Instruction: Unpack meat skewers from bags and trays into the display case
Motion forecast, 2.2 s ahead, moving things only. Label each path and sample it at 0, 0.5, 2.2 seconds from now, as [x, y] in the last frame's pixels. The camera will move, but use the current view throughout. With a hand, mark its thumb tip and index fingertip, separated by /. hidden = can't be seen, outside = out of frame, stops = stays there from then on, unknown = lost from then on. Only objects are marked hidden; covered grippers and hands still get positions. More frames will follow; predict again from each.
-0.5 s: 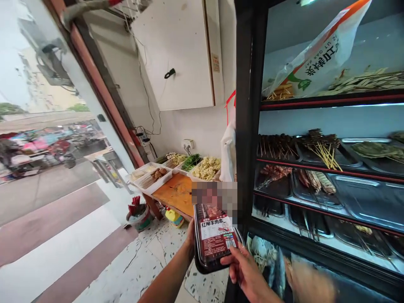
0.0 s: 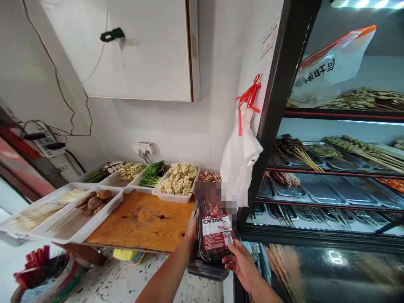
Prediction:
black plastic tray of meat skewers: [215, 227] [215, 228] [213, 239]
clear plastic lid with red label: [215, 224] [215, 224] [206, 206]
bunch of raw meat skewers: [213, 210] [213, 211] [213, 238]
left hand: [202, 209]/[214, 214] [196, 212]/[199, 216] [195, 213]/[196, 214]
right hand: [228, 243]/[229, 242] [228, 237]/[226, 237] [217, 241]/[216, 248]

